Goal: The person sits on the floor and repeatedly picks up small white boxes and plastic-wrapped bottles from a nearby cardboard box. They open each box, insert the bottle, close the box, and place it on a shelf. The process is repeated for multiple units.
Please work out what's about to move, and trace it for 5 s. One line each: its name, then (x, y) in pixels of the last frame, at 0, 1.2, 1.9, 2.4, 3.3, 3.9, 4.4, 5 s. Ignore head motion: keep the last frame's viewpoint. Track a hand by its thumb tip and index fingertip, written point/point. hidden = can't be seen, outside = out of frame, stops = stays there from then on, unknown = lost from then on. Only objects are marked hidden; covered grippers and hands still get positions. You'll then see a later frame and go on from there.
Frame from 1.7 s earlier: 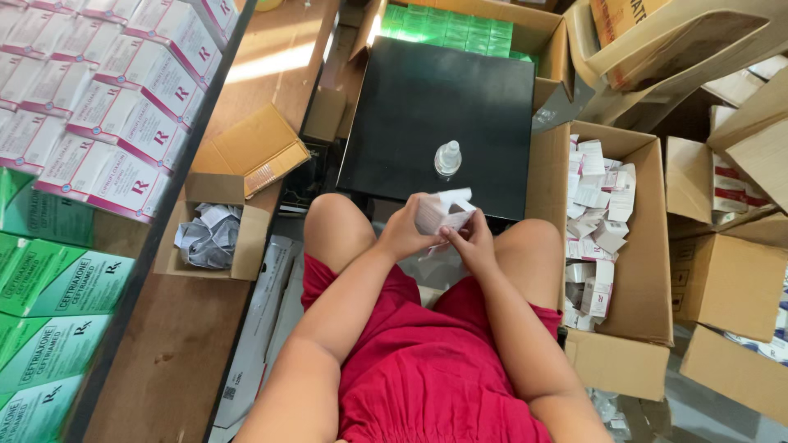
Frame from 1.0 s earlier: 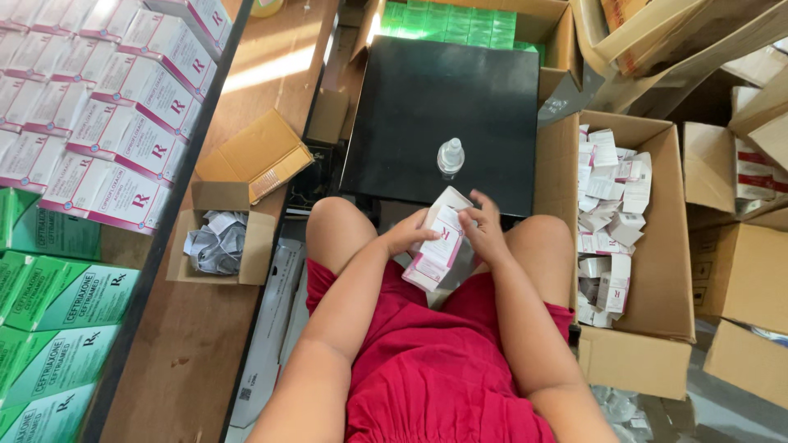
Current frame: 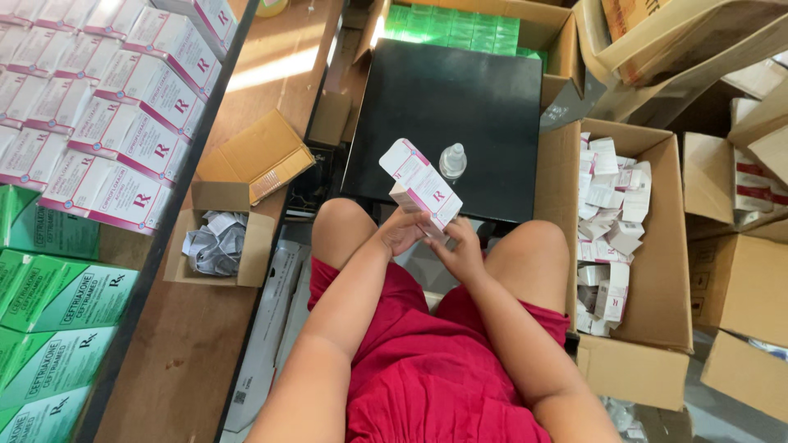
white and pink medicine carton: (425, 192) (406, 182) (420, 189) (426, 198) (387, 163) (405, 144) stops
clear plastic bottle: (453, 162) (453, 162) (453, 162) (453, 162) (453, 162) (453, 162) (450, 163) (447, 232)
folded paper leaflet: hidden (452, 228) (451, 229) (450, 238) (453, 236) (443, 241) (457, 244) (467, 224)
left hand: (424, 214)/(436, 201) (395, 187)/(415, 180) (408, 192)/(431, 192) (440, 218)/(426, 189) (403, 179)/(366, 166) (428, 179)/(371, 162) (463, 180)/(429, 141) (445, 246)/(447, 217)
right hand: (428, 243)/(434, 224) (462, 225)/(466, 207) (439, 226)/(445, 214) (447, 223)/(453, 211) (453, 218)/(453, 209) (446, 223)/(446, 219) (470, 232)/(474, 226) (479, 220)/(490, 197)

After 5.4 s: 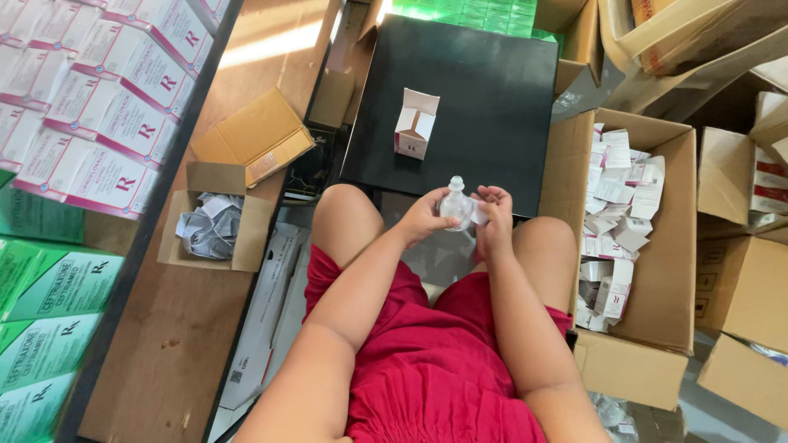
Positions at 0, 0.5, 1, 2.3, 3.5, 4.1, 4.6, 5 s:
white and pink medicine carton: (414, 129) (414, 129) (414, 129) (413, 129) (443, 126) (443, 145) (448, 136) (451, 132)
clear plastic bottle: (456, 207) (460, 189) (467, 201) (502, 193) (439, 115) (450, 97) (459, 108) (444, 118)
folded paper leaflet: (478, 212) (456, 192) (460, 198) (496, 195) (438, 122) (451, 103) (457, 114) hidden
left hand: (459, 222)/(461, 191) (461, 203)/(449, 179) (460, 233)/(468, 194) (416, 154)/(404, 144) (428, 131)/(423, 113) (437, 130)/(441, 117) (435, 130)/(435, 100) (433, 131)/(436, 113)
right hand: (483, 204)/(490, 186) (462, 198)/(461, 186) (464, 207)/(466, 208) (494, 211)/(499, 179) (439, 135)/(444, 105) (454, 113)/(456, 94) (452, 129)/(474, 98) (450, 142)/(448, 107)

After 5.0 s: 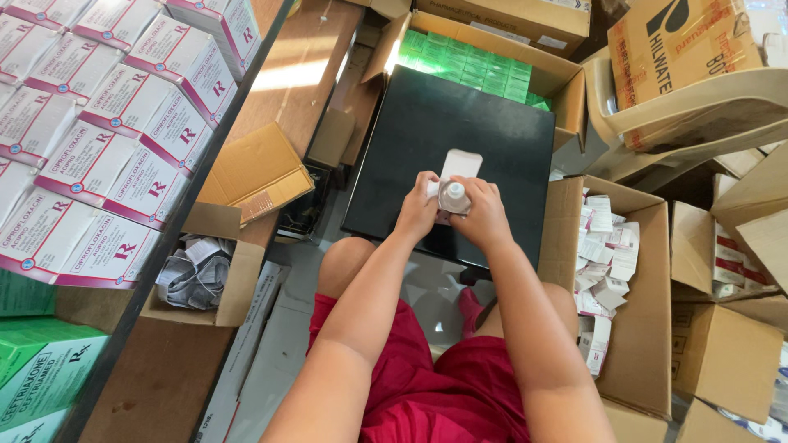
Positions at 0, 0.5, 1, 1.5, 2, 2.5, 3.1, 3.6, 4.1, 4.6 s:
white and pink medicine carton: (451, 201) (452, 199) (454, 206) (451, 210) (450, 215) (454, 213) (452, 216) (451, 215) (458, 216) (324, 123)
clear plastic bottle: (454, 197) (457, 198) (467, 207) (459, 204) (446, 214) hidden hidden hidden hidden hidden
left hand: (433, 198)/(437, 181) (435, 195)/(442, 189) (439, 208)/(449, 192) (434, 210)/(444, 195) (435, 206)/(439, 189) (447, 219)/(450, 199) (446, 228)/(442, 210) (447, 230)/(442, 207) (453, 233)/(446, 219) (338, 165)/(291, 127)
right hand: (451, 213)/(453, 180) (446, 211)/(463, 179) (457, 221)/(479, 191) (450, 224)/(465, 195) (437, 232)/(455, 200) (469, 209)/(477, 197) (460, 218)/(466, 202) (458, 226)/(456, 216) (450, 257)/(451, 222) (416, 279)/(427, 249)

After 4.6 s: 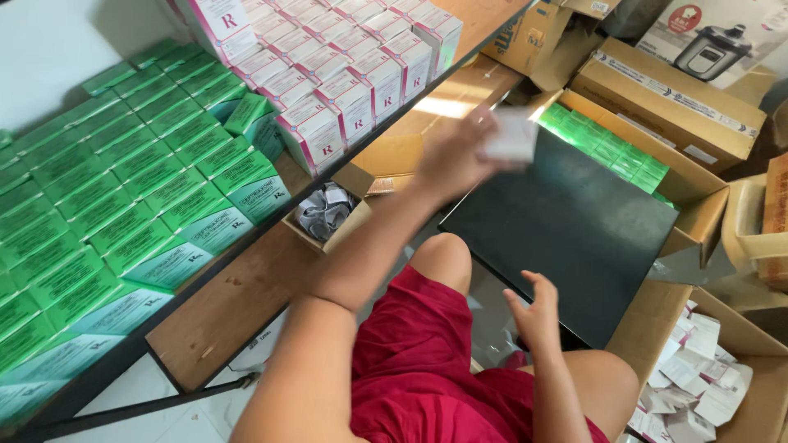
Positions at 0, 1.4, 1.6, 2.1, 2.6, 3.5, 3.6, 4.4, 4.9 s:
clear plastic bottle: hidden hidden hidden hidden hidden outside outside (573, 290) (596, 274)
left hand: (506, 166)/(492, 128) (612, 399)/(630, 383) outside outside outside outside outside (559, 304)/(557, 267) (579, 292)/(558, 249)
right hand: (507, 293)/(526, 273) (617, 395)/(628, 386) outside outside outside outside outside outside (650, 374)/(682, 395)

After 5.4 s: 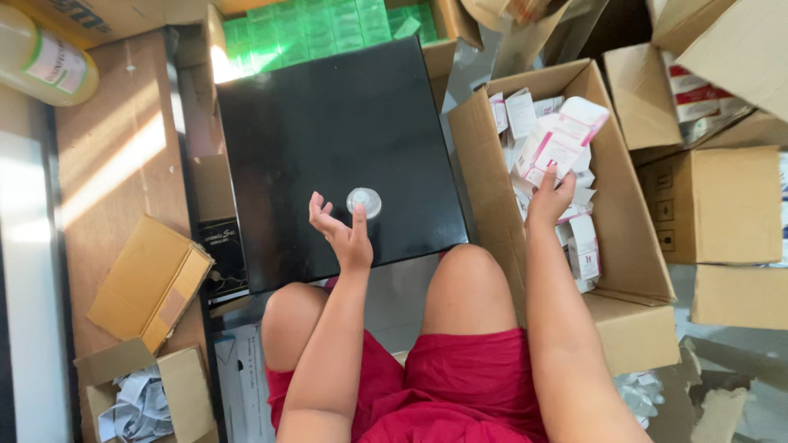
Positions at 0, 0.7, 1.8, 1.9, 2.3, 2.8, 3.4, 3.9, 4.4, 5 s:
white and pink medicine carton: (557, 148) (372, 245) (343, 250) (338, 250) (340, 236) (342, 240) (342, 237) (336, 228) (356, 231) (367, 236)
left hand: (359, 207)/(316, 195) (377, 299)/(340, 263) (341, 262)/(330, 239) (329, 252)/(327, 234) (339, 247)/(343, 235) (352, 251)/(303, 221) (345, 251)/(300, 220) (362, 250)/(307, 232) (372, 260)/(348, 236) (374, 263)/(331, 233)
right hand: (553, 162)/(556, 158) (391, 249)/(387, 243) (381, 265)/(366, 239) (378, 286)/(359, 243) (363, 274)/(365, 241) (365, 276)/(365, 236) (358, 273)/(370, 233) (365, 278)/(364, 233) (383, 244)/(391, 202) (394, 227)/(404, 214)

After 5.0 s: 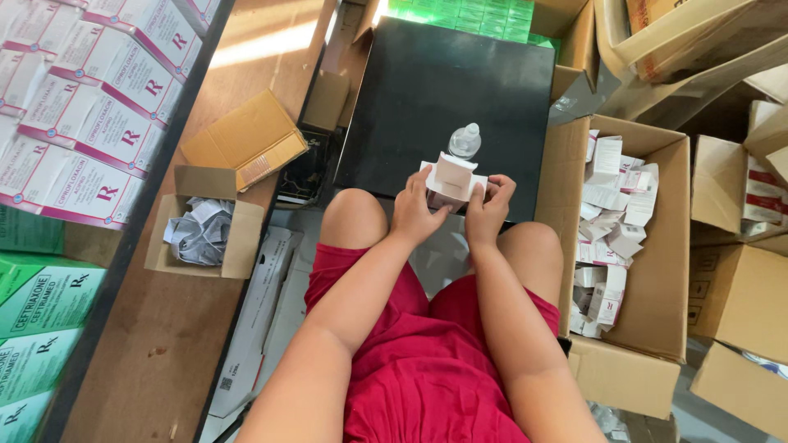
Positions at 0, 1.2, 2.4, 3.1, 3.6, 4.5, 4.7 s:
clear plastic bottle: (464, 143) (496, 136) (435, 169) (437, 154) stops
white and pink medicine carton: (451, 185) (437, 169) (436, 164) (437, 155) stops
folded paper leaflet: hidden hidden hidden hidden hidden (249, 219) (374, 149)
left hand: (448, 209)/(426, 167) (444, 189)/(416, 152) (444, 188)/(421, 148) (406, 166)/(378, 133) (185, 254)/(149, 247) (256, 226)/(242, 228) (363, 177)/(361, 174)
right hand: (478, 185)/(490, 178) (503, 133)/(515, 124) (426, 153)/(456, 157) (444, 205)/(445, 191) (432, 218)/(430, 202) (440, 206)/(439, 195) (437, 195)/(448, 179)

